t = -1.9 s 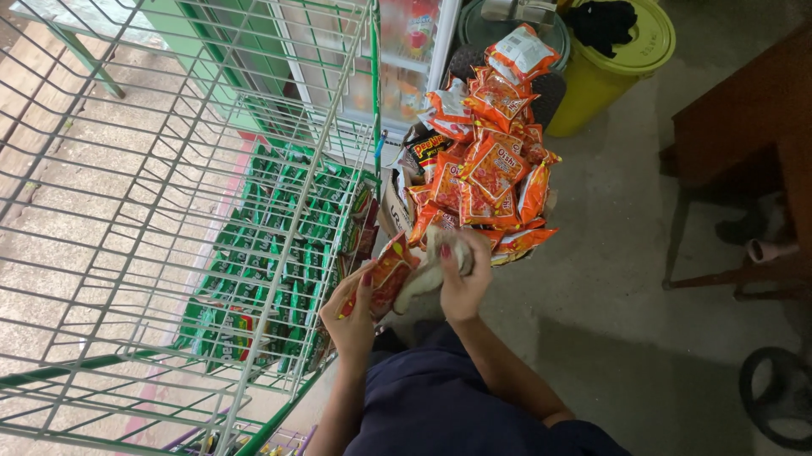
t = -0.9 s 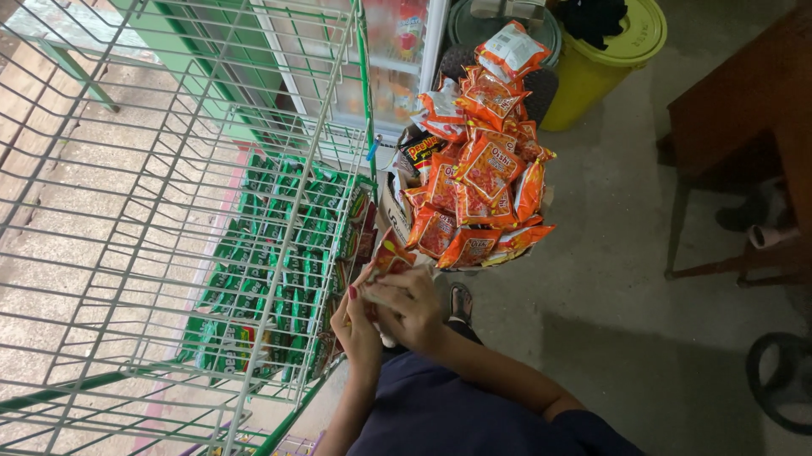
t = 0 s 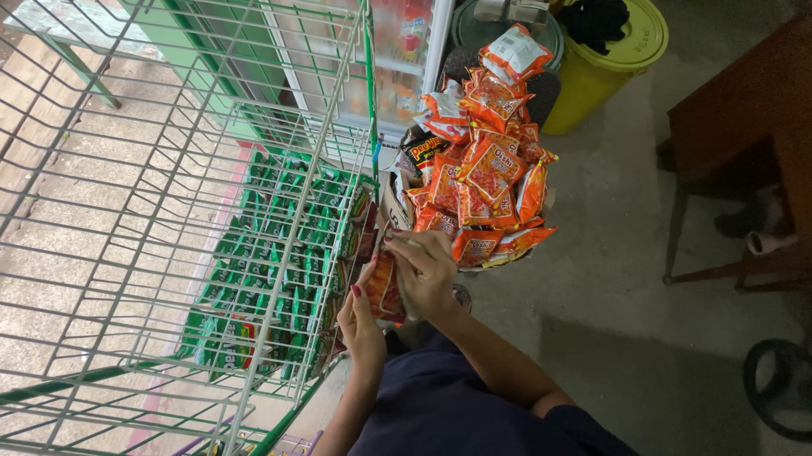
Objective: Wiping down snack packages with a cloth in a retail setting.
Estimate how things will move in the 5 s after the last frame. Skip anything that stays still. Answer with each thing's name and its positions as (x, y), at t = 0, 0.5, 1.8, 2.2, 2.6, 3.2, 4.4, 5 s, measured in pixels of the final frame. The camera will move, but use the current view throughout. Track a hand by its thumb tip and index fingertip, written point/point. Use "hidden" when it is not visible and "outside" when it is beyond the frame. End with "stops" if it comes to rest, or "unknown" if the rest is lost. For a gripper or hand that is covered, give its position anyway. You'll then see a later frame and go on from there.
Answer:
orange and white snack packet: (383, 285) (376, 288) (381, 297) (391, 292) (396, 267) (385, 267) (384, 273) (382, 274)
beige wiping cloth: (425, 251) (403, 247) (416, 262) (431, 289) (417, 313) (418, 270) (415, 275) (427, 262)
left hand: (351, 281)/(378, 267) (344, 293)/(365, 268) (342, 301)/(363, 284) (375, 294)/(390, 273) (406, 320)/(390, 265) (394, 294)/(373, 268) (392, 299)/(369, 270) (385, 288)/(372, 269)
right hand: (392, 247)/(385, 241) (378, 249)/(375, 244) (406, 224)/(401, 215) (395, 257)/(391, 242) (381, 308)/(377, 284) (412, 250)/(411, 241) (412, 258)/(408, 247) (425, 242)/(423, 232)

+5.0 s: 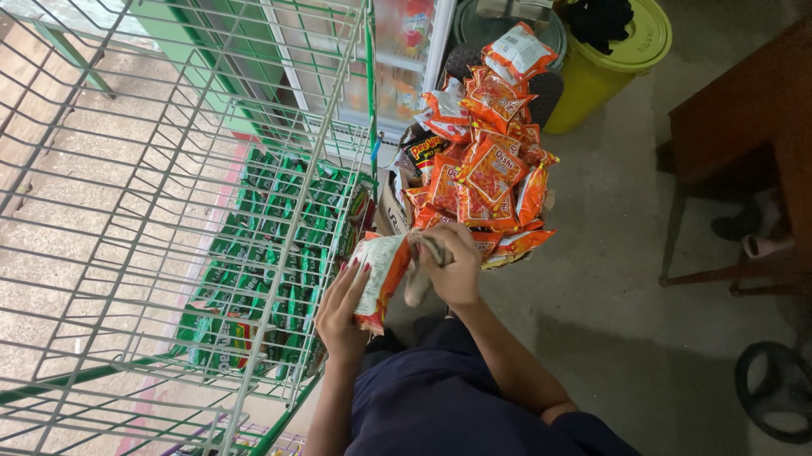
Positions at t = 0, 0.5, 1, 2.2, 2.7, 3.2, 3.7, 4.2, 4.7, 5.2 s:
orange and white snack packet: (378, 276) (370, 275) (377, 269) (377, 270) (382, 275) (432, 308) (431, 298) (424, 289) (405, 277) (398, 272)
beige wiping cloth: (424, 263) (407, 288) (413, 262) (421, 309) (453, 322) (421, 267) (476, 282) (496, 295) (490, 292) (474, 280)
left hand: (382, 290)/(368, 271) (368, 285)/(364, 268) (370, 285)/(364, 265) (335, 290)/(345, 274) (325, 262)/(343, 261) (382, 253)/(382, 258) (384, 234)/(382, 251) (374, 222)/(378, 243) (345, 202)/(366, 222) (356, 186)/(394, 190)
right hand: (422, 243)/(420, 233) (394, 269)/(390, 260) (412, 244)/(411, 235) (425, 259)/(425, 250) (439, 288)/(434, 275) (404, 271)/(401, 251) (453, 293)/(441, 284) (472, 305)/(455, 299) (475, 293)/(445, 287) (441, 249)/(413, 224)

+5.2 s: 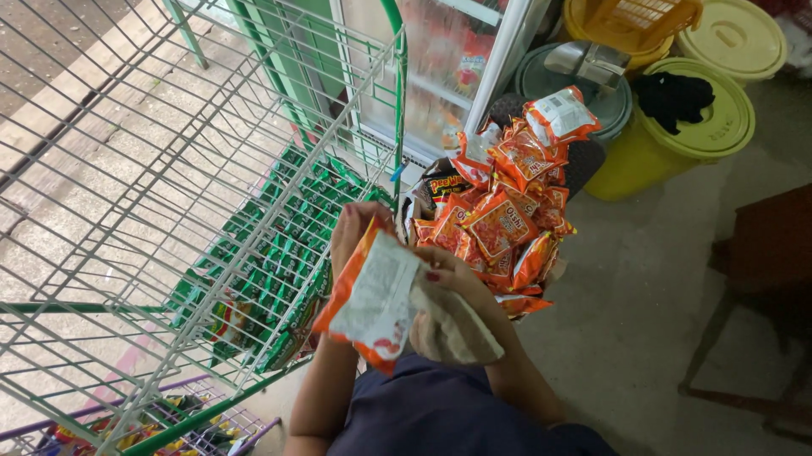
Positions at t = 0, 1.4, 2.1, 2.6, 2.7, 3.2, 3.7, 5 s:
orange and white snack packet: (372, 294) (357, 250) (354, 240) (364, 236) (362, 238) (362, 238) (393, 265) (388, 268)
beige wiping cloth: (447, 323) (380, 284) (377, 304) (377, 326) (384, 316) (394, 334) (436, 300) (410, 269)
left hand: (350, 204)/(387, 216) (351, 281)/(344, 266) (339, 258)/(332, 260) (340, 251)/(351, 250) (343, 253)/(353, 249) (356, 262)/(350, 258) (391, 299)/(388, 250) (343, 276)/(360, 262)
right hand: (421, 284)/(405, 252) (384, 286)/(370, 279) (372, 308)/(360, 306) (375, 328)/(360, 320) (380, 316)/(373, 310) (389, 322)/(371, 306) (422, 283)/(412, 224) (412, 256)/(402, 243)

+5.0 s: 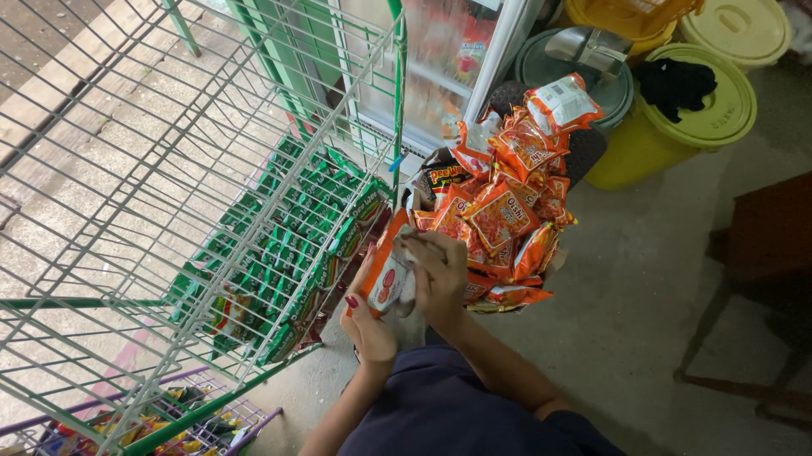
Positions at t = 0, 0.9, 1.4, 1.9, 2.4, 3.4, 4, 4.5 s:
orange and white snack packet: (390, 266) (387, 258) (378, 269) (371, 269) (365, 269) (354, 264) (342, 260) (371, 272)
beige wiping cloth: (412, 266) (371, 290) (397, 264) (393, 291) (386, 300) (385, 309) (392, 300) (420, 280)
left hand: (344, 276)/(361, 260) (338, 275)/(360, 250) (332, 278)/(354, 273) (327, 270)/(357, 273) (319, 268)/(354, 267) (294, 265)/(334, 270) (281, 257)/(321, 256) (328, 262)/(362, 250)
right hand: (414, 252)/(404, 239) (370, 299)/(356, 288) (401, 261)/(386, 251) (390, 287)/(375, 275) (390, 293)/(378, 280) (386, 311)/(374, 294) (384, 293)/(377, 285) (417, 235)/(405, 217)

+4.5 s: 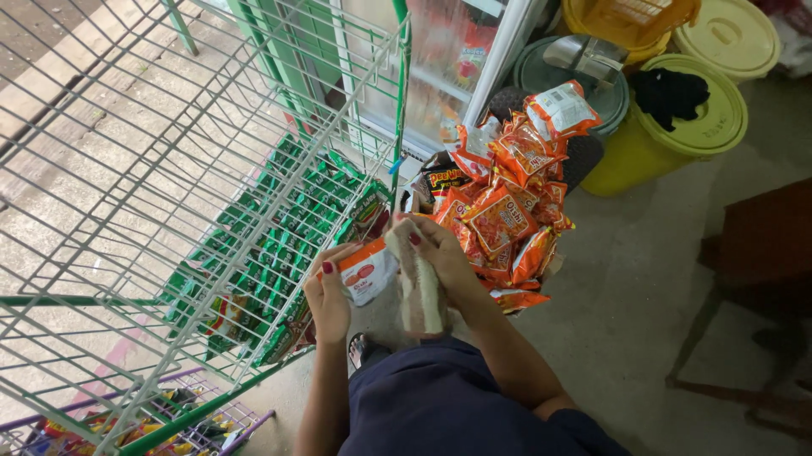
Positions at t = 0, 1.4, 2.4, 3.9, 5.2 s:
orange and white snack packet: (369, 270) (367, 267) (387, 277) (420, 256) (444, 263)
beige wiping cloth: (417, 279) (400, 257) (414, 278) (436, 248) (479, 266)
left hand: (326, 259)/(360, 248) (322, 278)/(358, 278) (383, 280)/(389, 262) (416, 263)/(422, 232) (412, 279)/(428, 260)
right hand: (415, 234)/(403, 216) (399, 242)/(386, 232) (412, 238)/(399, 210) (422, 261)/(428, 235) (487, 254)/(480, 238)

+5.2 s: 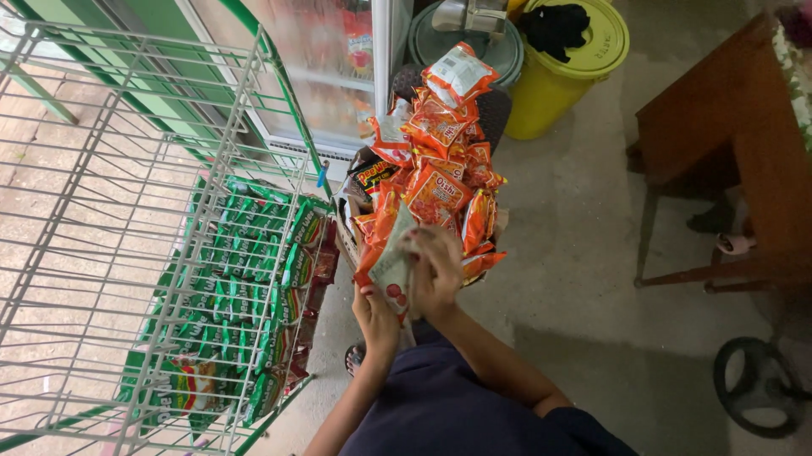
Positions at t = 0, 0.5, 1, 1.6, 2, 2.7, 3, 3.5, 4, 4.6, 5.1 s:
orange and white snack packet: (387, 262) (382, 252) (388, 263) (377, 255) (382, 264) (379, 272) (388, 277) (374, 271) (380, 267) (372, 271) (377, 275)
beige wiping cloth: (416, 260) (392, 279) (424, 251) (379, 281) (396, 268) (392, 262) (420, 212) (396, 244) (403, 241) (396, 244) (398, 248)
left hand: (360, 289)/(371, 264) (355, 278)/(356, 240) (364, 283)/(366, 258) (351, 277)/(356, 254) (362, 284)/(363, 257) (352, 292)/(367, 275) (343, 280)/(368, 270) (338, 276)/(352, 259) (354, 269)/(366, 262) (367, 264)/(365, 261) (369, 266)/(381, 265)
right hand: (420, 245)/(408, 231) (387, 298)/(395, 270) (433, 238)/(437, 231) (388, 310)/(377, 286) (400, 267)/(390, 257) (390, 256)/(399, 258) (420, 196)/(420, 207) (415, 249)/(441, 231) (414, 259)/(422, 223) (384, 280)/(393, 253) (387, 269)/(400, 228)

